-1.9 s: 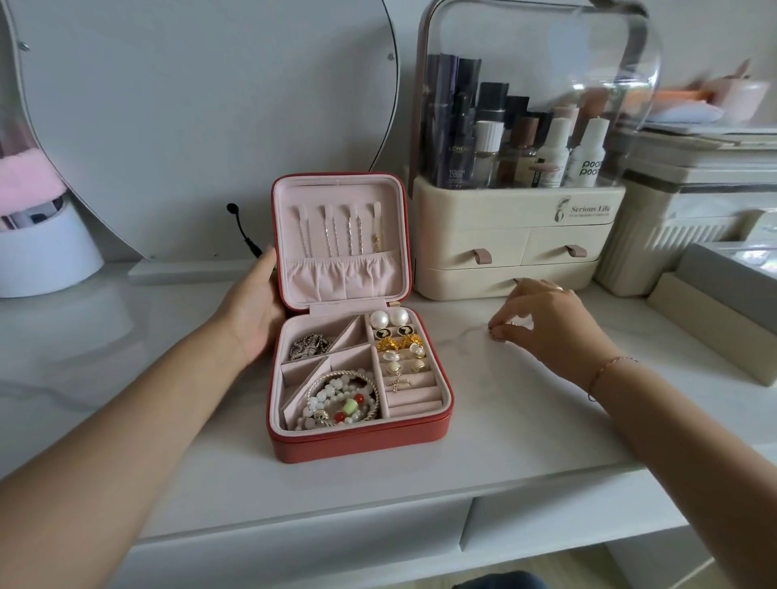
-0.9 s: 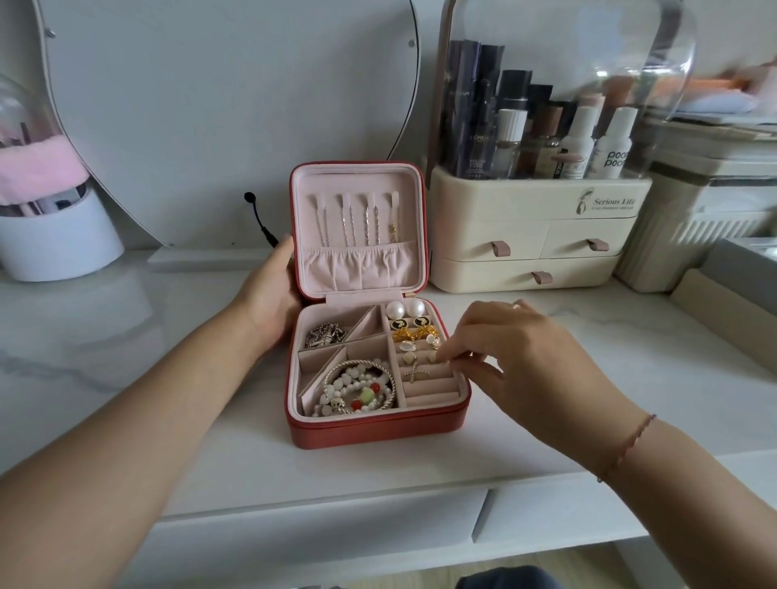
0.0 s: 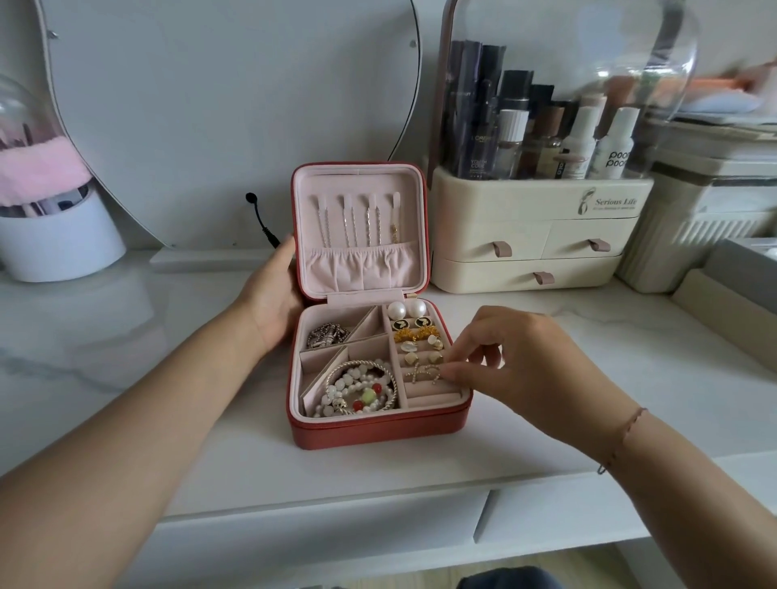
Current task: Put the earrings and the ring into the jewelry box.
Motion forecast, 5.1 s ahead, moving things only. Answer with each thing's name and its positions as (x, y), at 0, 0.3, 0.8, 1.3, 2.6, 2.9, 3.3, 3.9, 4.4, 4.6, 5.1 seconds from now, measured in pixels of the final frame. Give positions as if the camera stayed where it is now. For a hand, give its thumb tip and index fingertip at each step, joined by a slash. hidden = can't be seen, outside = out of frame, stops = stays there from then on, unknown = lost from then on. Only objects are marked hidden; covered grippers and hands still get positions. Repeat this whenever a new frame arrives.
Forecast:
silver band ring: hidden hidden hidden hidden hidden hidden hidden (517, 329) (511, 325) (510, 322) (420, 378)
right hand: (438, 369)/(444, 367) (450, 352)/(441, 347) (433, 362)/(446, 366) (458, 345)/(453, 349) (442, 365)/(443, 366) (444, 364)/(445, 368) (450, 365)/(443, 370) (534, 327)/(525, 314) (513, 324)/(507, 323) (512, 316)/(517, 321) (424, 375)/(421, 372)

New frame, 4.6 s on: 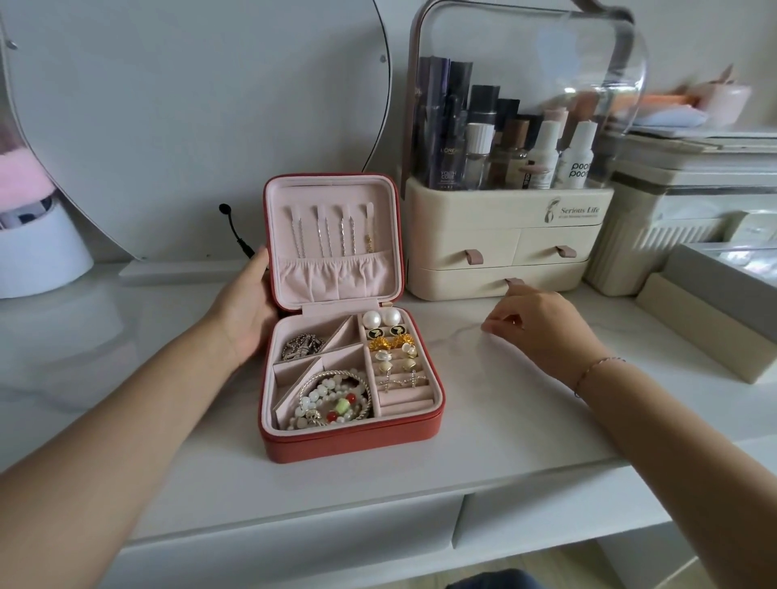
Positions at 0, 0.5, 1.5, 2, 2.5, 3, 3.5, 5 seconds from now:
silver band ring: (484, 328) (393, 387) (384, 396) (395, 398) stops
rose gold ring with ornament: hidden hidden (504, 327) (504, 327) (483, 328) (409, 394) (419, 383) (411, 392)
right hand: (486, 322)/(491, 327) (396, 383)/(394, 381) (389, 393)/(389, 391) (501, 330)/(496, 315) (487, 329)/(484, 334) (413, 396)/(401, 382) (424, 382)/(421, 380) (422, 385)/(425, 392)

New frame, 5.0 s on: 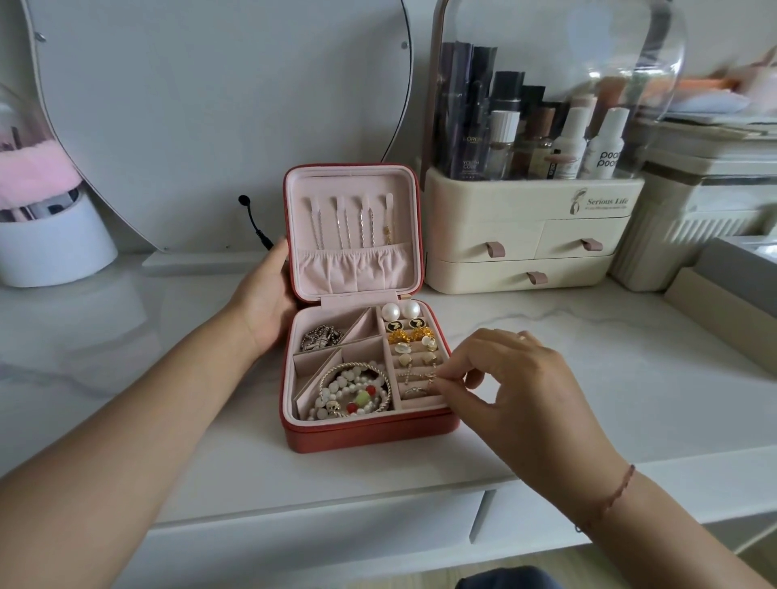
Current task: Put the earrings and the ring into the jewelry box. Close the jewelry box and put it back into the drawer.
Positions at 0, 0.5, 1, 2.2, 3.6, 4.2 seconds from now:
red zippered jewelry box: (364, 336) (364, 336) (366, 337) (375, 358) (320, 359) (319, 361)
left hand: (306, 228)/(335, 235) (305, 229)/(335, 233) (307, 229)/(337, 234) (315, 353)/(295, 299) (270, 318)/(274, 288) (271, 322)/(275, 291)
right hand: (443, 378)/(446, 386) (452, 379)/(450, 391) (453, 327)/(438, 323) (442, 342)/(430, 301) (422, 349)/(385, 310) (432, 349)/(432, 355)

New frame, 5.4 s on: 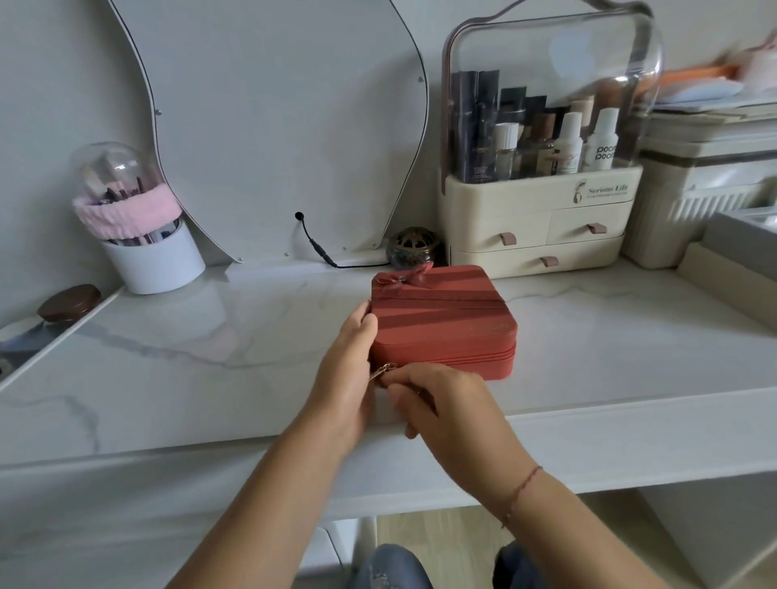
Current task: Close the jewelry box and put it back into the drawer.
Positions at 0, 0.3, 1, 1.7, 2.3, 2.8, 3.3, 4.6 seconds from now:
red zippered jewelry box: (442, 322) (430, 326) (425, 321) (429, 318) (415, 320) (465, 314) (469, 320) (469, 320)
white-fronted wooden vanity drawer: (625, 443) (625, 443) (625, 443) (625, 443) (625, 443) (625, 443) (625, 443) outside
left hand: (375, 313)/(384, 295) (407, 376)/(373, 369) (414, 379)/(408, 385) (347, 322)/(344, 326) (338, 287)/(339, 283) (417, 277)/(408, 286) (580, 518)/(570, 459) (712, 528)/(658, 464)
right hand: (394, 384)/(380, 389) (436, 352)/(439, 313) (452, 301)/(452, 273) (402, 344)/(405, 297) (435, 307)/(442, 264) (511, 328)/(512, 297) (687, 475)/(670, 472) (754, 479)/(734, 430)

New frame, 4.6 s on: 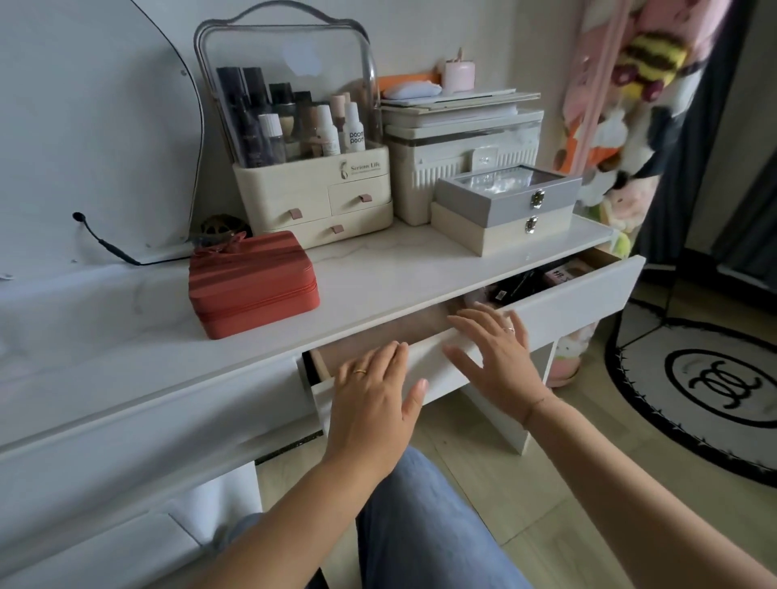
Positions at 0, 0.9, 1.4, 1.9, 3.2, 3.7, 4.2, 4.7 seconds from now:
red zippered jewelry box: (253, 283) (253, 283) (253, 283) (302, 287) (512, 355) (503, 353) (503, 353) hidden
white-fronted wooden vanity drawer: (504, 334) (554, 381) (533, 383) (533, 383) (533, 383) (540, 393) (497, 333) (471, 324)
left hand: (419, 377)/(401, 353) (493, 438)/(476, 444) (189, 253)/(167, 252) (250, 240)/(259, 255) (510, 359)/(462, 347) (493, 447)/(446, 332) (391, 361)/(364, 296) (341, 362)/(351, 315)
right hand: (445, 342)/(446, 318) (495, 398)/(530, 408) (308, 253)/(318, 266) (353, 257)/(338, 270) (530, 323)/(540, 330) (530, 430)/(522, 311) (446, 339)/(459, 270) (428, 316)/(448, 276)

